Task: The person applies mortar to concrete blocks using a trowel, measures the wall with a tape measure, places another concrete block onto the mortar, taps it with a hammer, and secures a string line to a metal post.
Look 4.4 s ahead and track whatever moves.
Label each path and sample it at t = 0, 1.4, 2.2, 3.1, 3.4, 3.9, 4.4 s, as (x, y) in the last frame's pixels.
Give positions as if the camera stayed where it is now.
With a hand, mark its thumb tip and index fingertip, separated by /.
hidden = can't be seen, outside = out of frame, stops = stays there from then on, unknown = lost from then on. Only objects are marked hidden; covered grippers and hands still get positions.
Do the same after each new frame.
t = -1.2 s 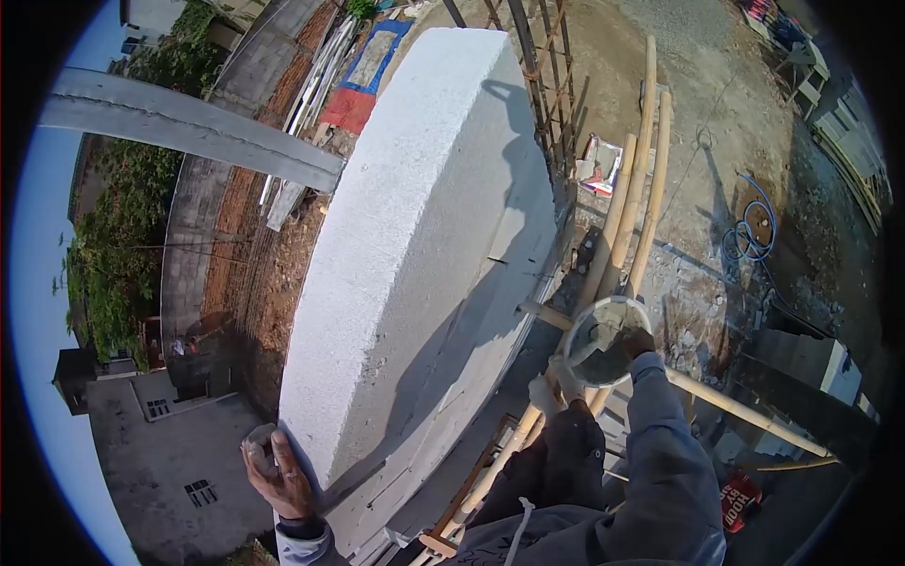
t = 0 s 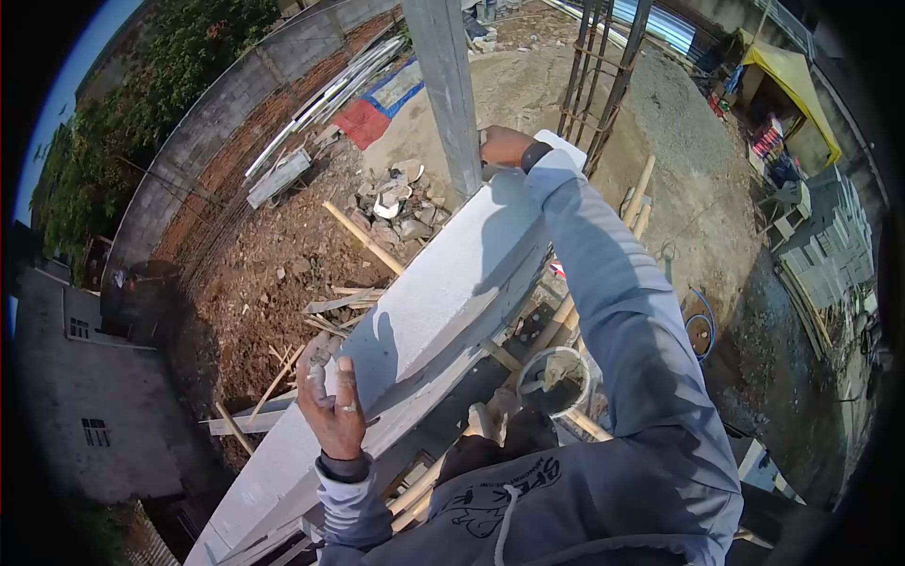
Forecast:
thin white string line: hidden (453, 161) (448, 91) (443, 99) (447, 93) (420, 86) hidden
left hand: (341, 361)/(331, 346) (421, 152)/(424, 162) (399, 63)/(379, 54) (390, 66)/(376, 76) (391, 79)/(375, 85) (421, 106)/(407, 91) (457, 91)/(446, 78)
right hand: (483, 155)/(476, 153) (472, 152)/(471, 159) (453, 44)/(444, 51) (427, 59)/(417, 70) (475, 34)/(479, 39) (449, 100)/(444, 82) (458, 91)/(469, 88)

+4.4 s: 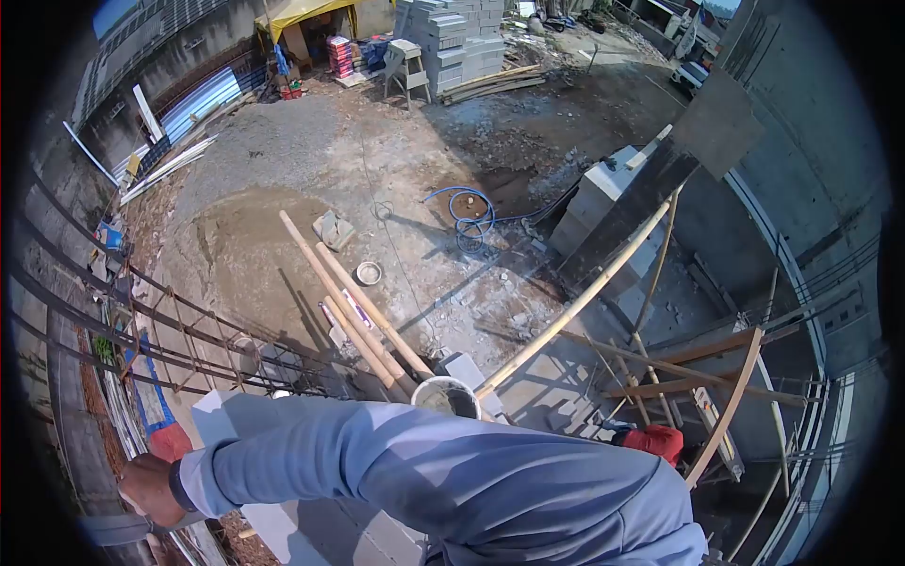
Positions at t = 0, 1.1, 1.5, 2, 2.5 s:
left hand: (157, 528)/(147, 518) (149, 495)/(146, 490) (147, 527)/(149, 531) (152, 530)/(151, 534) (153, 525)/(148, 526)
right hand: (154, 508)/(151, 497) (142, 510)/(143, 506) (141, 504)/(139, 497) (143, 509)/(154, 521) (146, 514)/(143, 502)

